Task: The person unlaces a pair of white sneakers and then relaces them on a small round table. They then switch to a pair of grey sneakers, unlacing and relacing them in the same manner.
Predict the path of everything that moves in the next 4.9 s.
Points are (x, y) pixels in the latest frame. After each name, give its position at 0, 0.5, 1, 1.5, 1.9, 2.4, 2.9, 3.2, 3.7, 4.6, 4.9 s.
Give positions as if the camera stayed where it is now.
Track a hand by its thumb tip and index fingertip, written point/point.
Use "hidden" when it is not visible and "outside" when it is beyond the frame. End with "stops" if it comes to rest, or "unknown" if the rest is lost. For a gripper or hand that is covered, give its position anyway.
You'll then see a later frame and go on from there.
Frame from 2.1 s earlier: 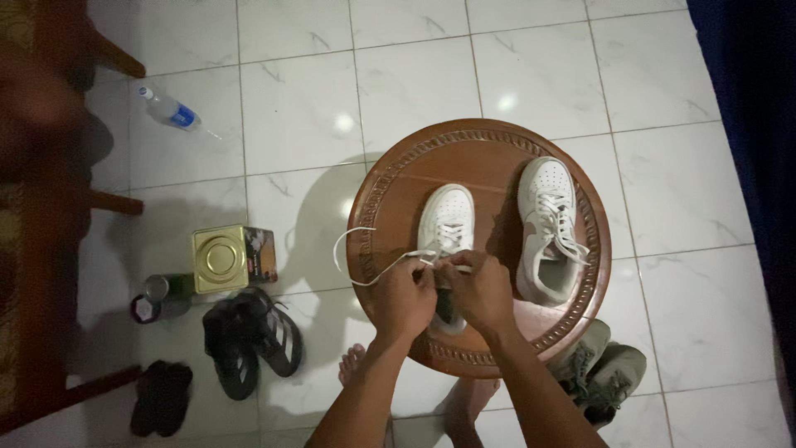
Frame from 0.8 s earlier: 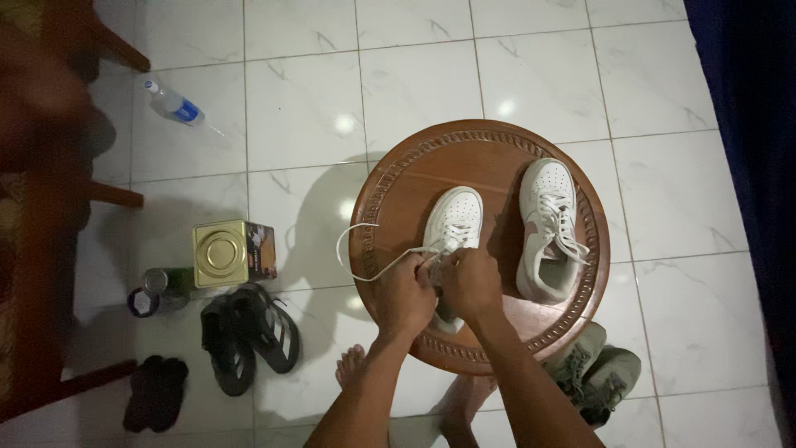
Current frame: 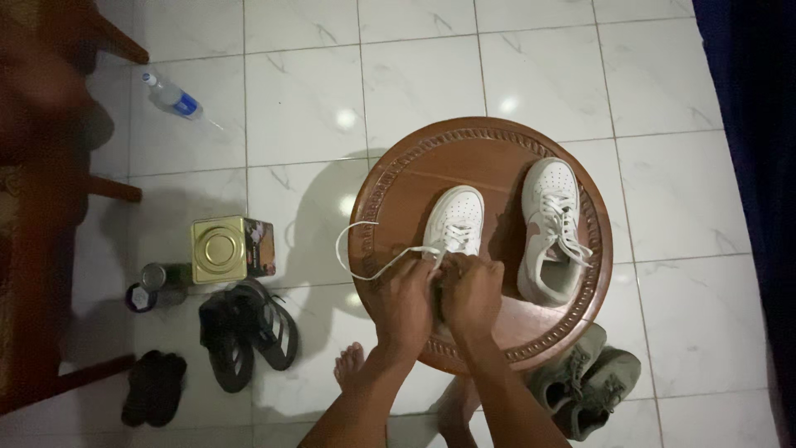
white sneaker: (451, 254) (449, 258) (450, 250) (434, 259) stops
white shoelace: (428, 251) (435, 255) (438, 248) (388, 258) (398, 256) (393, 263) (430, 247) (422, 235) (431, 242) (435, 252) (439, 256)
left hand: (430, 275)/(432, 265) (436, 263)/(435, 260) (428, 258)/(429, 251) (418, 292)/(412, 281) (404, 259)/(408, 264) (381, 270)/(388, 260) (418, 220)/(446, 233) (404, 164)/(437, 167) (424, 189)/(429, 186) (449, 275)/(450, 273) (450, 275)/(448, 265)
right hand: (455, 267)/(451, 259) (450, 267)/(461, 243) (442, 274)/(438, 258) (405, 286)/(397, 265) (443, 286)/(453, 251) (412, 250)/(415, 237) (426, 269)/(419, 282) (434, 283)/(427, 301) (456, 279)/(464, 260) (464, 281)/(474, 281) (470, 282)/(478, 283)

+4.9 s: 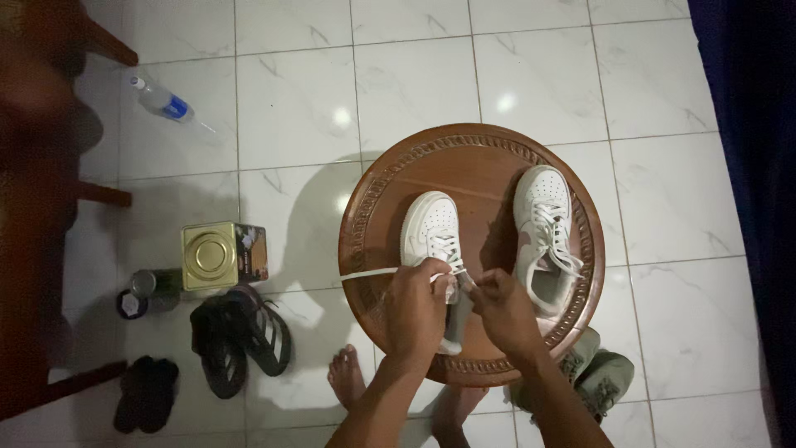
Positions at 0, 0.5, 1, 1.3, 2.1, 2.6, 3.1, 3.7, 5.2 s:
left hand: (446, 280)/(444, 270) (451, 274)/(444, 270) (454, 272)/(449, 270) (449, 277)/(443, 276) (430, 283)/(424, 268) (480, 262)/(474, 260) (415, 300)/(396, 257) (439, 291)/(438, 276) (426, 289)/(425, 290)
right hand: (467, 286)/(475, 287) (467, 283)/(466, 286) (469, 282)/(468, 286) (465, 281)/(466, 280) (459, 261)/(470, 253) (455, 279)/(456, 269) (484, 268)/(475, 276) (494, 232)/(472, 236) (441, 295)/(441, 293)

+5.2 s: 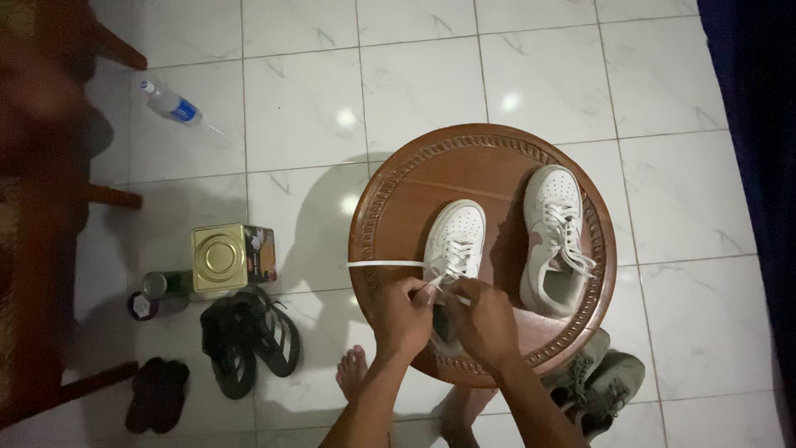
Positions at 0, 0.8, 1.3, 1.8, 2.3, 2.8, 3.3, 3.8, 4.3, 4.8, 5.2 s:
white sneaker: (453, 271) (454, 273) (454, 274) (447, 276) (423, 256) (437, 275) (444, 278) (442, 280) (438, 279) (434, 263) (434, 263)
white shoelace: (443, 270) (445, 268) (442, 267) (429, 270) (427, 259) (428, 267) (435, 274) (423, 273) (399, 282) (431, 250) (433, 246)
left hand: (431, 289)/(431, 290) (432, 303)/(432, 295) (432, 289)/(432, 284) (392, 281)/(392, 281) (429, 289)/(429, 287) (432, 343)/(426, 320) (430, 314)/(430, 293) (366, 277)/(384, 275) (365, 320)/(333, 338) (384, 321)/(359, 317) (452, 255)/(447, 269)
right hand: (447, 296)/(447, 293) (449, 294)/(449, 296) (453, 290)/(447, 292) (455, 285)/(459, 277) (438, 285)/(430, 272) (440, 300)/(430, 288) (431, 329)/(431, 298) (461, 315)/(481, 282) (421, 266)/(429, 250) (449, 249)/(449, 250) (451, 241)/(441, 248)

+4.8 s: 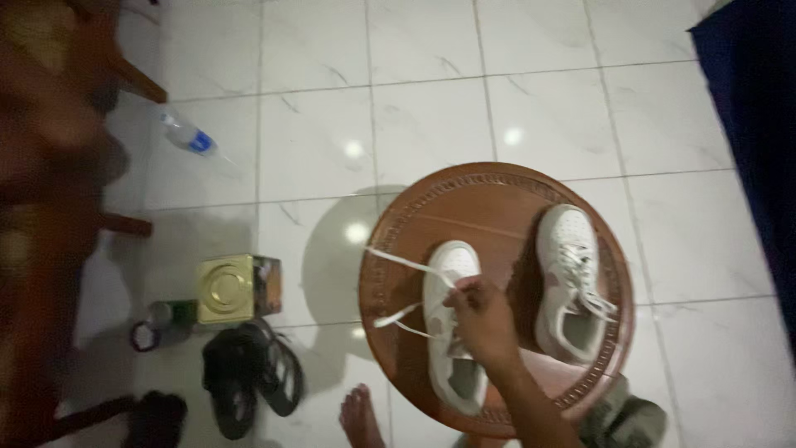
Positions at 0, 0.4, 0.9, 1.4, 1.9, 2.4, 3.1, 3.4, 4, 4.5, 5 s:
white shoelace: (438, 292) (441, 291) (473, 290) (474, 285) (469, 295) (459, 308) (447, 308) (448, 307) (442, 306) stops
left hand: (390, 366)/(364, 362) (461, 303)/(456, 316) (505, 236)/(483, 229) (465, 224)/(471, 257) (471, 215)/(492, 203) (468, 307)/(474, 309) (470, 342)/(470, 344) (475, 345)/(476, 340) (463, 345)/(466, 336) (459, 341)/(461, 336) (457, 340)/(460, 336)
right hand: (457, 293)/(456, 293) (460, 287)/(450, 294) (477, 284)/(469, 294) (496, 273)/(482, 275) (482, 286)/(470, 292) (474, 350)/(481, 340) (484, 348)/(483, 347) (489, 350)/(486, 342) (480, 346)/(490, 341) (482, 348)/(486, 350) (481, 347)/(485, 348)

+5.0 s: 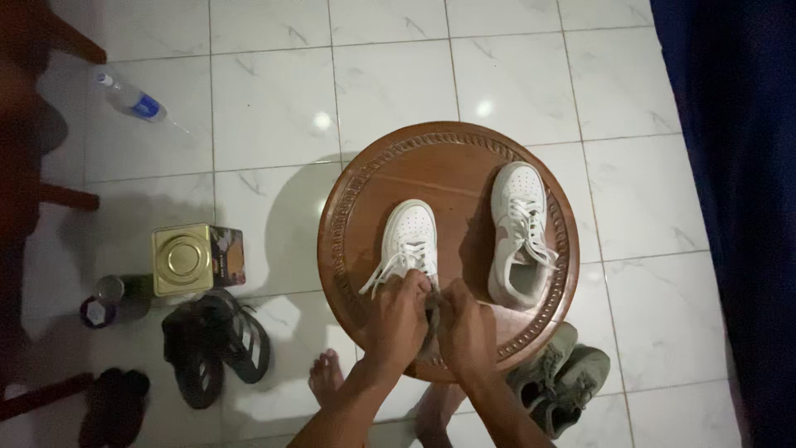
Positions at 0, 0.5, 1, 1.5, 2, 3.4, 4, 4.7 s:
left hand: (421, 293)/(423, 288) (433, 297)/(433, 288) (436, 299)/(437, 290) (439, 302)/(433, 297) (432, 299)/(426, 299) (423, 299)/(424, 295) (426, 297)/(425, 294) (432, 295)/(427, 290)
right hand: (444, 298)/(448, 299) (452, 297)/(455, 296) (455, 298)/(458, 296) (456, 296)/(456, 294) (450, 302)/(452, 297) (435, 313)/(435, 307) (438, 304)/(447, 296) (459, 298)/(462, 292)

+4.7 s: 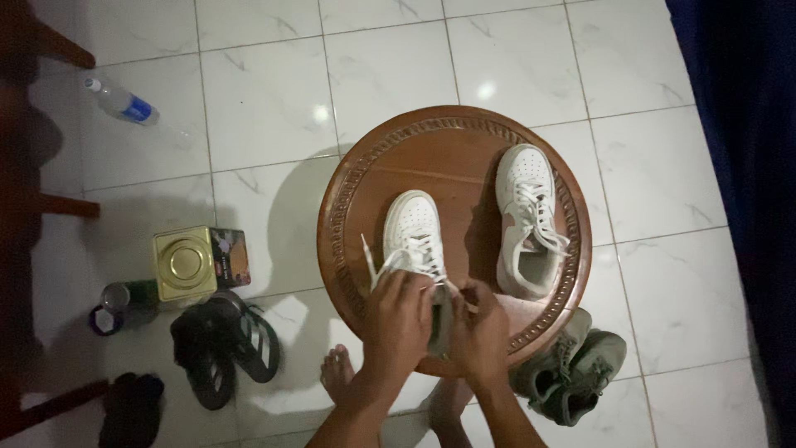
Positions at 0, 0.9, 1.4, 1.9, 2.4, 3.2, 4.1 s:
white shoelace: (410, 258) (420, 244) (419, 243) (419, 244) (416, 250) (424, 269) (423, 267)
left hand: (429, 290)/(424, 286) (453, 279)/(453, 269) (462, 278)/(455, 269) (458, 291)/(454, 276) (438, 287)/(439, 281) (418, 305)/(394, 288) (417, 310)/(405, 285)
right hand: (458, 293)/(461, 286) (478, 268)/(470, 271) (478, 271)/(472, 272) (477, 274)/(476, 274) (461, 281)/(455, 276) (471, 288)/(474, 284) (455, 296)/(463, 291)

